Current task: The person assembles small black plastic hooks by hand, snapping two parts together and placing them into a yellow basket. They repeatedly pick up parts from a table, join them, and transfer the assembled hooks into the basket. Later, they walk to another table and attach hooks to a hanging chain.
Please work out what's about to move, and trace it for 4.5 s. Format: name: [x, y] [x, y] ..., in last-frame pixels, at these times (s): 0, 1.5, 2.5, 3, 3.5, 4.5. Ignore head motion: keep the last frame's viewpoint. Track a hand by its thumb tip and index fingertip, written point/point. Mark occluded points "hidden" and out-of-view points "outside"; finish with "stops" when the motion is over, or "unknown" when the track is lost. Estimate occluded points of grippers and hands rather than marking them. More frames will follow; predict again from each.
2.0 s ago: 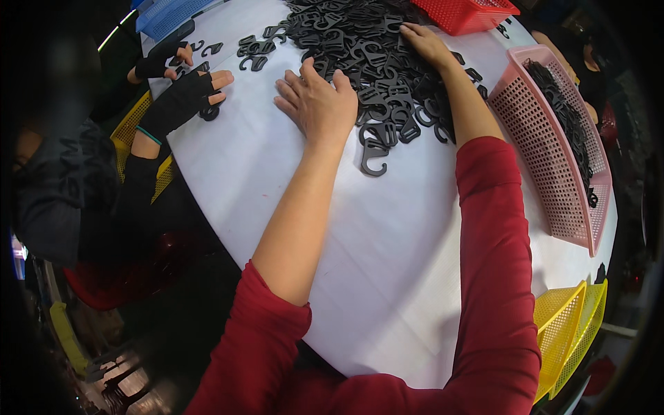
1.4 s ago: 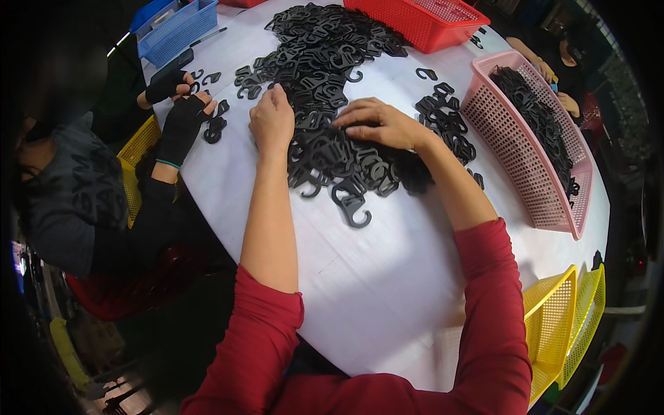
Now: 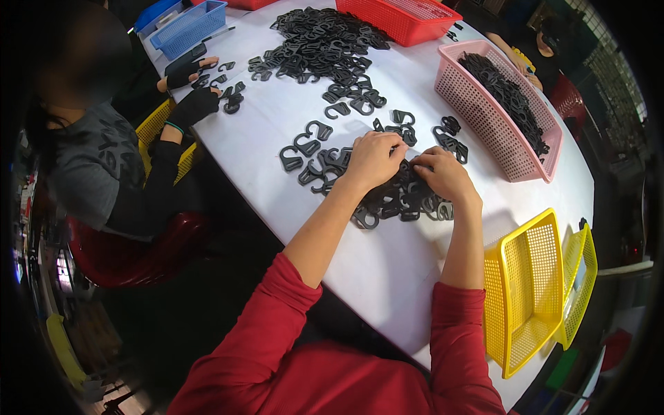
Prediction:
deep yellow plastic basket: [527, 288] [496, 310] [372, 346] [369, 353] [375, 367] [375, 367]
heap of black plastic hooks: [386, 187] [430, 226] stops
black plastic hook: hidden hidden [428, 296] [428, 296] [435, 307] [454, 327]
black plastic hook: hidden hidden [397, 292] [397, 292] [406, 305] [400, 313]
left hand: [404, 148]/[400, 149] [432, 224]/[446, 201] [338, 316]/[352, 287] [323, 324]/[331, 302] [394, 320]/[407, 308] [419, 272]/[427, 266]
right hand: [417, 168]/[414, 163] [514, 391]/[542, 380] [419, 374]/[437, 358] [407, 391]/[421, 383] [427, 332]/[437, 316] [433, 329]/[448, 311]

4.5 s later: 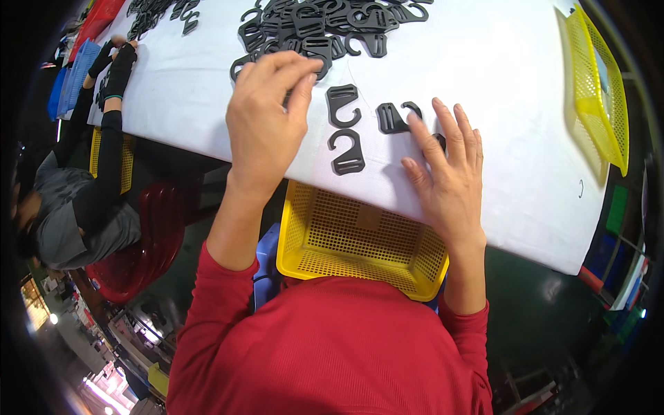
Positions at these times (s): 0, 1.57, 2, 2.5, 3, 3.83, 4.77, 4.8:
black plastic hook: hidden [423, 162] [441, 169] [440, 167] hidden hidden hidden hidden
black plastic hook: hidden [370, 144] [390, 143] [382, 183] [382, 183] hidden hidden hidden
left hand: [314, 82]/[319, 68] [347, 107]/[358, 76] [374, 168]/[381, 144] [360, 147]/[355, 100] [361, 139]/[356, 94] [398, 215]/[417, 188] [432, 131]/[439, 119] [430, 131]/[434, 121]
right hand: [415, 159]/[417, 122] [401, 242]/[394, 224] [444, 175]/[446, 159] [413, 174]/[408, 154] [407, 141]/[416, 113] [421, 224]/[416, 208] [446, 153]/[469, 114] [450, 154]/[470, 120]

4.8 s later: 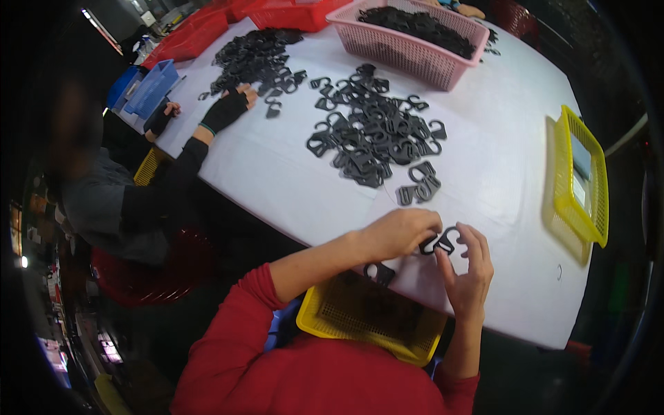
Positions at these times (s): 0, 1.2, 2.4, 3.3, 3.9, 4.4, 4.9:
left hand: [431, 236]/[436, 229] [413, 182]/[423, 171] [329, 204]/[325, 178] [359, 187]/[353, 173] [352, 187]/[347, 171] [571, 321]/[585, 314] [525, 370]/[530, 365]
right hand: [444, 252]/[459, 227] [486, 209]/[486, 207] [409, 260]/[401, 235] [408, 168]/[400, 147] [425, 207]/[417, 192] [456, 211]/[450, 197] [454, 251]/[447, 236]

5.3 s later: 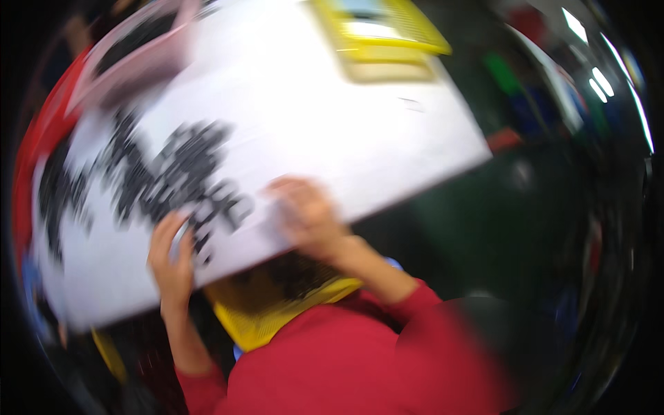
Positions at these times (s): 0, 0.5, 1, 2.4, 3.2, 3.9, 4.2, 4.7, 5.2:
deep yellow plastic basket: [278, 299] [278, 299] [278, 299] [278, 299] [278, 299] [278, 299] [278, 299] [291, 267] [307, 271]
heap of black plastic hooks: [176, 174] [176, 174] [176, 174] [176, 174] [176, 174] [176, 174] [176, 174] [149, 183] [99, 179]
black plastic hook: hidden hidden hidden [204, 230] [194, 252] [235, 257] hidden hidden hidden
black plastic hook: hidden hidden hidden [211, 208] [230, 213] [226, 232] hidden hidden hidden
left hand: [182, 231]/[181, 215] [175, 234]/[171, 218] [172, 272]/[168, 257] [221, 237]/[194, 216] [178, 243]/[168, 230] [198, 280]/[188, 265] [200, 306]/[191, 295] [223, 144]/[224, 127] [131, 152]/[132, 139]
right hand: [281, 214]/[273, 194] [243, 240]/[241, 226] [239, 200]/[234, 184] [226, 204]/[210, 196] [274, 216]/[263, 203] [234, 250]/[218, 220] [286, 304]/[263, 289] [348, 251]/[352, 230] [357, 255]/[362, 253]

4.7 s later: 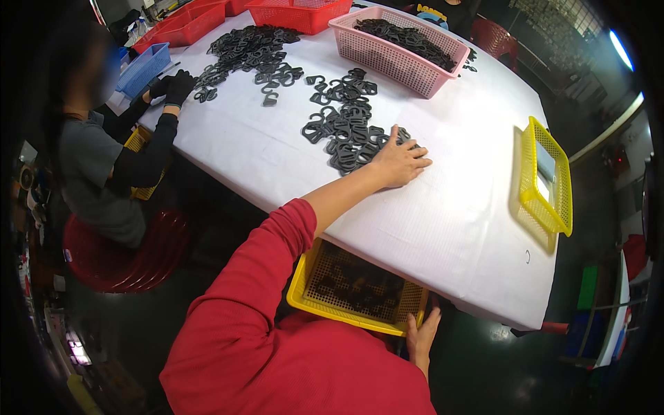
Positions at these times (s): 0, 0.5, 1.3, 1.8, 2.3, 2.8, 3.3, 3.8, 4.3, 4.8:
deep yellow plastic basket: [358, 287] [360, 300] [367, 297] [317, 286] [268, 246] [477, 26] outside [581, 166] [610, 282] [556, 317]
heap of black plastic hooks: [355, 135] [305, 84] [263, 82] stops
left hand: [419, 171]/[426, 161] [346, 99]/[353, 92] [313, 141]/[324, 127] [262, 285]/[253, 255] [159, 275]/[153, 222] [377, 138]/[382, 120] [378, 172]/[386, 152] [367, 178]/[377, 155] [481, 223]/[486, 216] [504, 249]/[504, 246]
right hand: [410, 315]/[427, 305] [410, 324]/[411, 326] [418, 323]/[416, 318] [384, 310]/[377, 299] [361, 271]/[331, 236] [504, 18]/[520, 2] [492, 27]/outside [611, 211]/[611, 215] [609, 346]/[599, 332] [565, 384]/[557, 371]

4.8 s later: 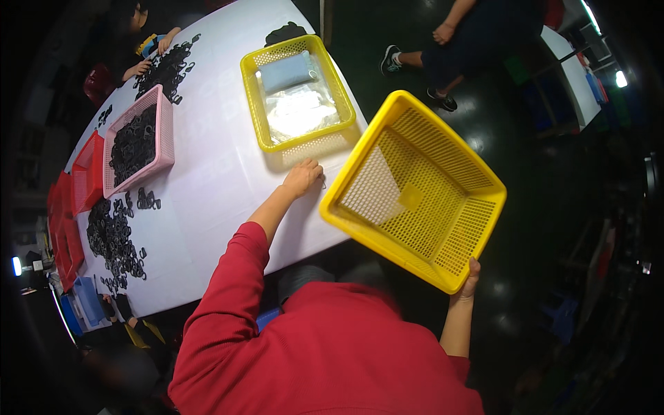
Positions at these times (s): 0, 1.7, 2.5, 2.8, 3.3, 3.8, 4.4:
small thin wire hook: [323, 185] [594, 337] [581, 340] [577, 362] [584, 352] hidden hidden
left hand: [317, 177]/[316, 174] [588, 329]/[588, 330] [577, 333]/[577, 333] [573, 359]/[573, 360] [582, 348]/[582, 348] [580, 327]/[580, 326] [571, 326]/[573, 321]

